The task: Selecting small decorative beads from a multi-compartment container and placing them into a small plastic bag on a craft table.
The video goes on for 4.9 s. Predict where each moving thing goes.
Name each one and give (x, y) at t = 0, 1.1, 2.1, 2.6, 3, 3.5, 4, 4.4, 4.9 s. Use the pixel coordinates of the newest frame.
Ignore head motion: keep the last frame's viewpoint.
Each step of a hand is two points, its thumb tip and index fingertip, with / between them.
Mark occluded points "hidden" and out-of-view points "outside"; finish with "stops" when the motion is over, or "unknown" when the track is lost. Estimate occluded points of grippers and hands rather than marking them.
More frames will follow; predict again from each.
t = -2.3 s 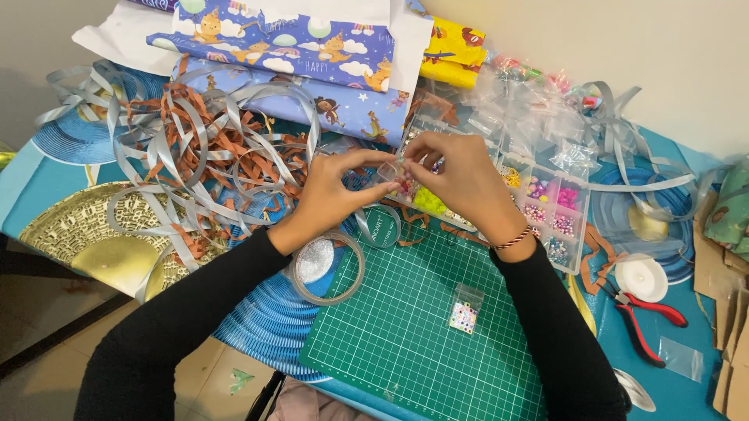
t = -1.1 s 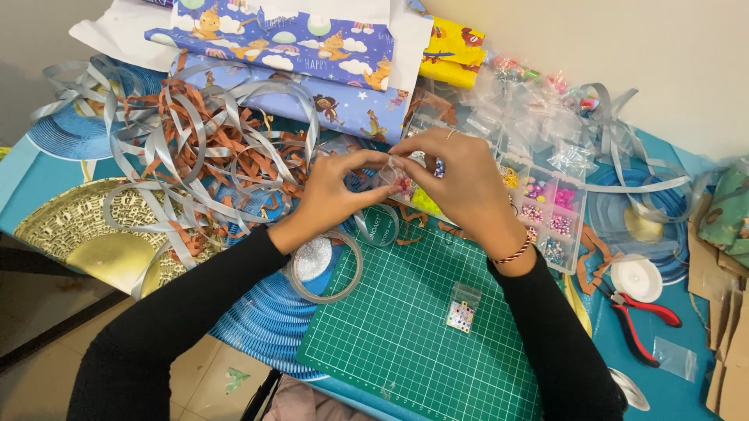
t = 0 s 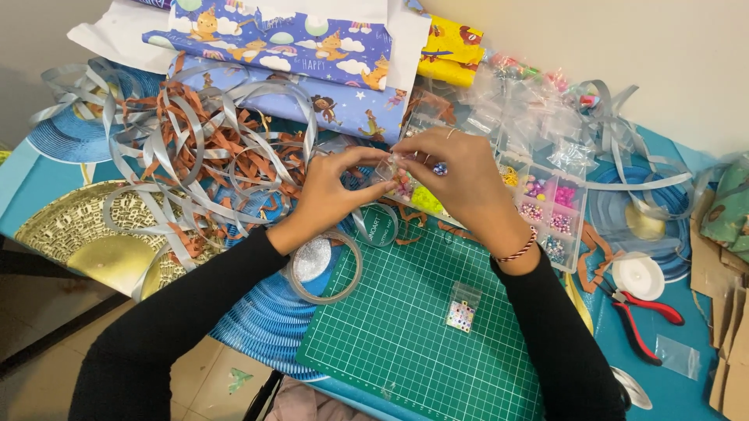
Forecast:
right hand: (403, 162)/(394, 147) (403, 189)/(400, 183) (393, 157)/(387, 144) (388, 152)/(381, 144) (409, 187)/(403, 176) (403, 166)/(398, 155) (397, 163)/(385, 142) (400, 191)/(394, 185) (408, 189)/(399, 180)

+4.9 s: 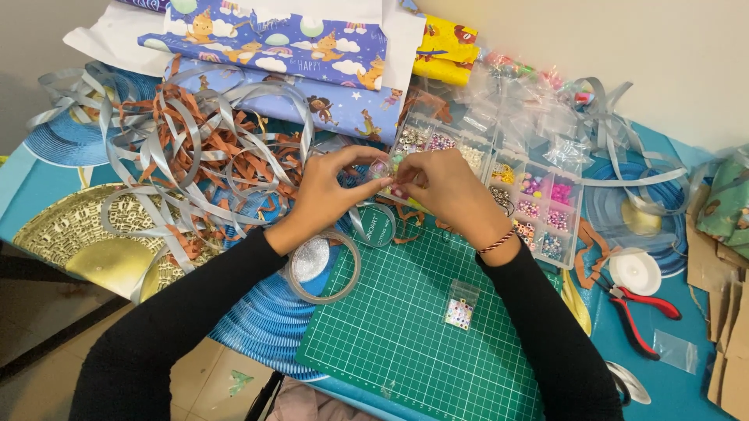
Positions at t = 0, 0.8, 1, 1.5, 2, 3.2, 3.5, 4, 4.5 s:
small clear bag of pastel beads: (378, 171) (381, 172) (379, 171) (380, 173) (373, 159) (468, 279) (459, 273) (466, 281) (466, 288)
left hand: (392, 181)/(390, 155) (393, 184)/(389, 156) (393, 184)/(391, 156) (391, 183)/(388, 156) (370, 156)/(378, 113) (461, 294)/(470, 261) (460, 288)/(471, 256) (466, 304)/(475, 260) (468, 304)/(473, 276)
right hand: (405, 188)/(396, 179) (400, 167)/(394, 160) (401, 190)/(396, 187) (398, 162)/(388, 152) (441, 139)/(432, 137) (499, 284)/(498, 285) (472, 293)/(477, 259) (463, 299)/(480, 239) (499, 310)/(474, 289)

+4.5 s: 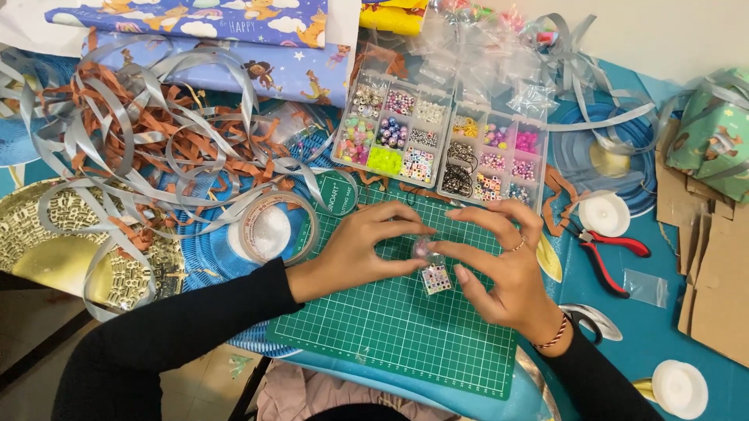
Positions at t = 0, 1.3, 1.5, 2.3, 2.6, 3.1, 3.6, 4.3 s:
small clear bag of pastel beads: (424, 248) (420, 233) (423, 241) (418, 265) (411, 271) (415, 260) (409, 272) (416, 259)
left hand: (427, 264)/(430, 235) (419, 247)/(433, 214) (413, 239)/(433, 204) (421, 248)/(428, 212) (418, 250)/(423, 214) (423, 247)/(426, 246) (424, 251)/(426, 259) (422, 266)/(414, 279)
right hand: (456, 266)/(432, 248) (461, 243)/(442, 227) (453, 237)/(448, 222) (435, 245)/(432, 241) (430, 251)/(426, 254) (433, 245)/(432, 247) (429, 255)/(430, 271) (432, 258)/(432, 274)

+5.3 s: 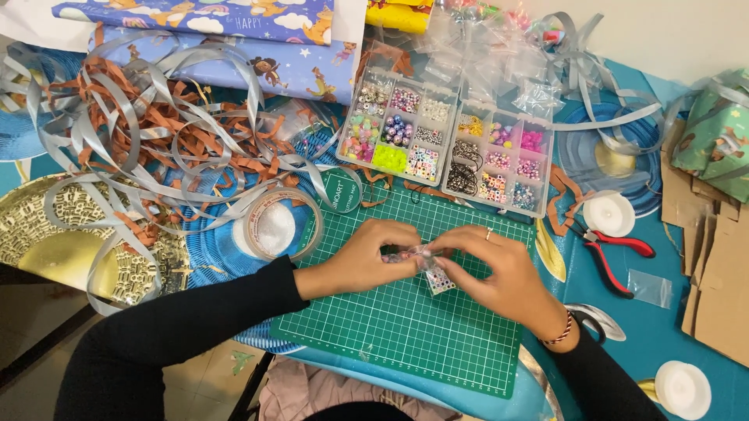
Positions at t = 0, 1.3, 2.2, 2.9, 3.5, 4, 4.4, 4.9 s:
small clear bag of pastel beads: (407, 255) (424, 253) (418, 278) (426, 255) (414, 263) (418, 274) (430, 266) (428, 267)
left hand: (424, 258)/(408, 271) (435, 266)/(435, 267) (429, 255)/(427, 258) (430, 245)/(434, 242) (424, 242)/(425, 244) (421, 254)/(423, 258) (428, 250)/(431, 257) (425, 248)/(422, 257)
right hand: (440, 258)/(428, 248) (525, 187)/(517, 184) (437, 265)/(442, 270) (448, 247)/(438, 243) (434, 251)/(429, 253) (431, 253)/(430, 264) (443, 248)/(442, 261) (444, 254)/(452, 274)

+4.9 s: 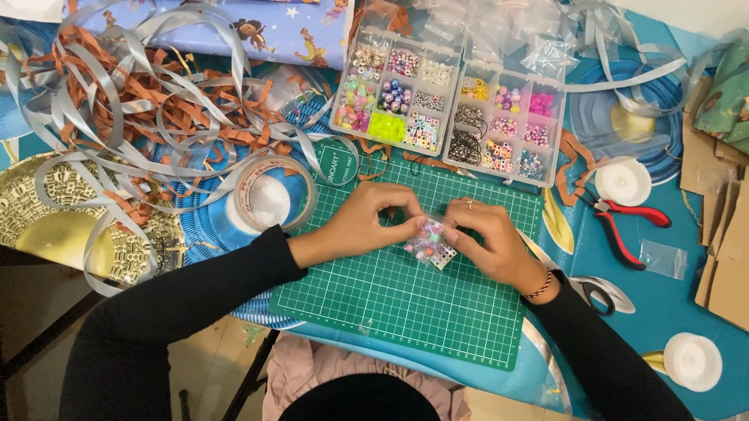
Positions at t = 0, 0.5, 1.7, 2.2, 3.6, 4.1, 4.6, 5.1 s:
small clear bag of pastel beads: (426, 241) (424, 251) (411, 228) (404, 243) (411, 238) stops
small empty clear plastic bag: hidden hidden hidden hidden (717, 175) (741, 160) (509, 206) (430, 229)
left hand: (423, 221)/(420, 230) (423, 237)/(417, 242) (404, 183)/(416, 181) (386, 159)/(397, 144) (400, 189)/(406, 185) (399, 192)/(405, 189) (427, 247)/(431, 197) (427, 248)/(437, 203)
right hand: (443, 226)/(453, 247) (429, 236)/(450, 253) (472, 192)/(479, 229) (407, 248)/(401, 228) (724, 179)/(735, 167) (736, 158)/(745, 166) (502, 207)/(510, 172) (442, 234)/(440, 194)

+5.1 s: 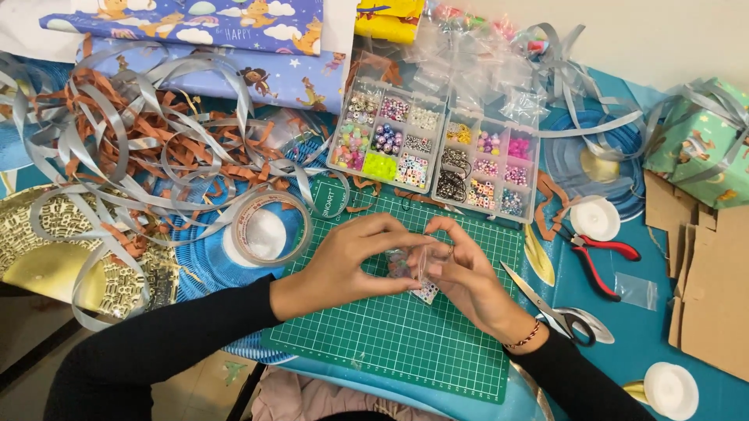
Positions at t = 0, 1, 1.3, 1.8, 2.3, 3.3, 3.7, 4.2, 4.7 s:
small empty clear plastic bag: (421, 262) (418, 284) (415, 287) (411, 288) (408, 295) (412, 296) stops
left hand: (419, 281)/(428, 239) (410, 299)/(423, 263) (410, 303)/(406, 284) (414, 312)/(430, 282) (409, 310)/(419, 283) (411, 315)/(416, 288) (410, 313)/(418, 287) (417, 314)/(425, 296) (418, 306)/(424, 290)
right hand: (432, 267)/(429, 229) (437, 283)/(419, 287) (424, 291)/(412, 287) (425, 303)/(408, 295) (425, 301)/(397, 290) (424, 310)/(392, 289) (424, 313)/(389, 292) (434, 315)/(391, 292) (429, 312)/(407, 291)

